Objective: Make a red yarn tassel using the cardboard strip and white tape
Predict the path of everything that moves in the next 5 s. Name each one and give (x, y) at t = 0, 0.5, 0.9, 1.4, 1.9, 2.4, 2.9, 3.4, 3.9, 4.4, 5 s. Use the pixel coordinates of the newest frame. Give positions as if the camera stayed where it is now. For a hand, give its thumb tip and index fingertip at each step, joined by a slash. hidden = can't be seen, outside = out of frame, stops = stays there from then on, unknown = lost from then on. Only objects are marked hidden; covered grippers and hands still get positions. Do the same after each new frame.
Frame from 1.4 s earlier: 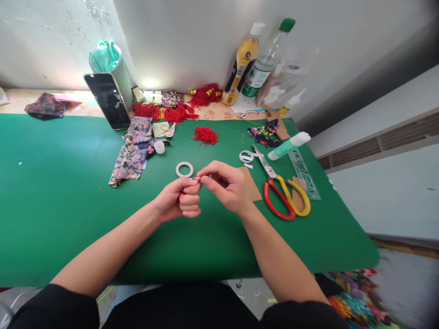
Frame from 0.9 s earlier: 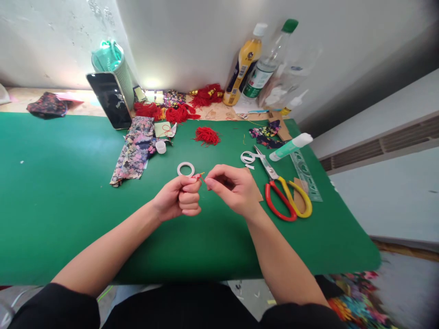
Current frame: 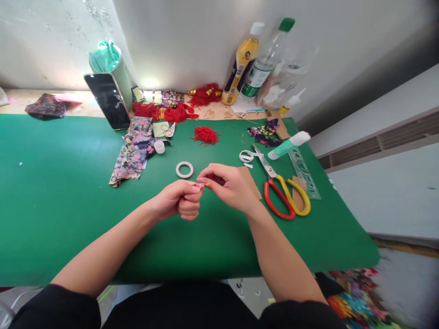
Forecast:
small red yarn tassel with gold top: (200, 186) (202, 190) (197, 180) (193, 173) (192, 172) (194, 173) (197, 177) (198, 181) (197, 179) (197, 177) (194, 175)
left hand: (203, 190)/(183, 196) (201, 194)/(192, 204) (197, 184)/(190, 192) (195, 176)/(187, 190) (196, 175)/(185, 188) (197, 175)/(186, 188) (196, 181)/(191, 193) (195, 179)/(189, 192) (193, 177)/(186, 190) (192, 176)/(186, 189) (193, 176)/(189, 188)
right hand: (199, 179)/(200, 184) (202, 179)/(205, 185) (202, 177)/(205, 184) (201, 180)/(204, 187) (200, 182)/(201, 187) (198, 175)/(200, 174) (200, 175)/(203, 173) (207, 174)/(203, 173) (204, 177)/(207, 178) (203, 178)/(196, 180) (204, 172)/(204, 167)

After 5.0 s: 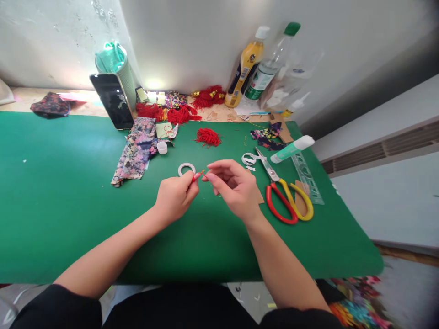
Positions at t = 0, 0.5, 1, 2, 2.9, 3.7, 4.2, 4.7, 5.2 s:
small red yarn tassel with gold top: (197, 176) (200, 180) (201, 183) (201, 183) (198, 181) (198, 180) (197, 179) (198, 180) (202, 187)
left hand: (195, 178)/(191, 190) (198, 183)/(192, 194) (203, 186)/(197, 198) (206, 184)/(197, 199) (201, 184)/(197, 196) (199, 183)/(195, 194) (207, 180)/(199, 194) (205, 183)/(199, 195) (204, 193)/(205, 201)
right hand: (207, 174)/(207, 169) (202, 178)/(206, 175) (205, 179)/(206, 177) (206, 183)/(202, 181) (204, 182)/(199, 178) (202, 185)/(198, 179) (199, 183)/(203, 181) (198, 184)/(207, 184) (200, 192)/(210, 189)

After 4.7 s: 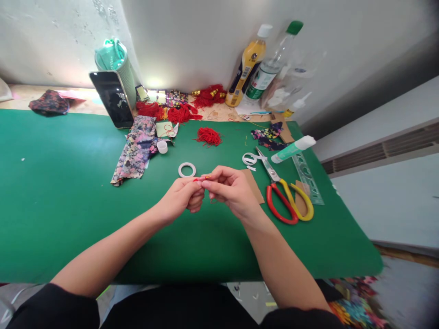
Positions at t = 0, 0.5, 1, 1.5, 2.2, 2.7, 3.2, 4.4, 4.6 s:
small red yarn tassel with gold top: (199, 180) (203, 187) (196, 194) (201, 183) (200, 176) (200, 175) (203, 179) (206, 190) (206, 187)
left hand: (206, 182)/(200, 194) (205, 192)/(205, 200) (205, 201)/(197, 205) (204, 185)/(203, 190) (197, 180)/(198, 188) (198, 179)/(200, 188) (205, 176)/(203, 187) (208, 187)/(203, 200) (206, 187)/(200, 199)
right hand: (199, 184)/(208, 183) (201, 192)/(211, 189) (198, 199)/(208, 193) (202, 184)/(213, 181) (204, 178)/(202, 177) (203, 179)/(202, 176) (205, 182)/(207, 178) (210, 184)/(213, 181) (210, 182)/(212, 181)

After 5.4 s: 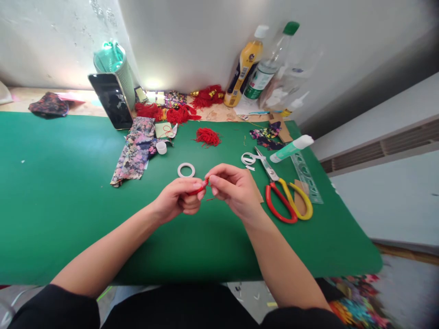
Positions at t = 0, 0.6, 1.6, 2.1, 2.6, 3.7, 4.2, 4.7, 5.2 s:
small red yarn tassel with gold top: (202, 187) (208, 182) (202, 176) (202, 176) (201, 179) (199, 183) stops
left hand: (203, 184)/(199, 197) (208, 184)/(209, 188) (200, 177)/(203, 181) (201, 177)/(203, 181) (201, 180)/(203, 184) (197, 180)/(198, 184) stops
right hand: (208, 177)/(207, 179) (211, 170)/(211, 175) (204, 178)/(205, 177) (205, 176)/(206, 175) (211, 174)/(209, 173) (206, 176)/(206, 180) (204, 180)/(204, 178) stops

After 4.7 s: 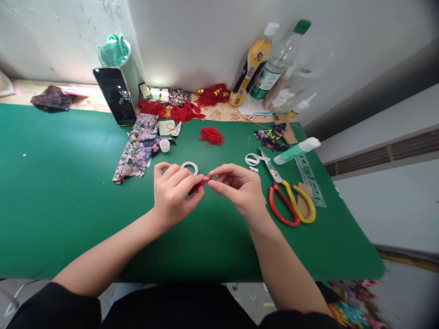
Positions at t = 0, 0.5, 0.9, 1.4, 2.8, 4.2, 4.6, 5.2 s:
left hand: (200, 179)/(201, 183) (200, 178)/(203, 183) (203, 181)/(204, 188) (209, 181)/(205, 187) (208, 180)/(205, 187) (210, 182)/(206, 188) (213, 184)/(208, 190) (210, 184)/(210, 187)
right hand: (206, 183)/(208, 175) (207, 181)/(209, 176) (208, 182)/(211, 178) (209, 182)/(210, 174) (212, 176)/(209, 173) (215, 175)/(211, 175) stops

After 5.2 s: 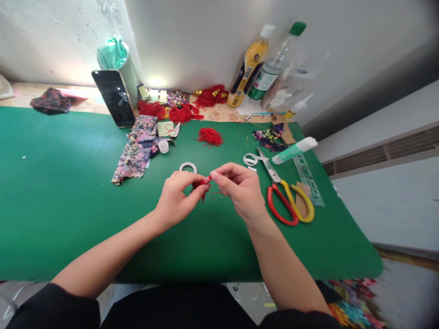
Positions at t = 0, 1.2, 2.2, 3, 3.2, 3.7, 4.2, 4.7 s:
left hand: (209, 184)/(208, 187) (206, 181)/(209, 184) (209, 184)/(209, 193) (206, 181)/(201, 174) (205, 181)/(202, 175) (205, 181)/(202, 175) (205, 180)/(203, 177) (208, 182)/(204, 173)

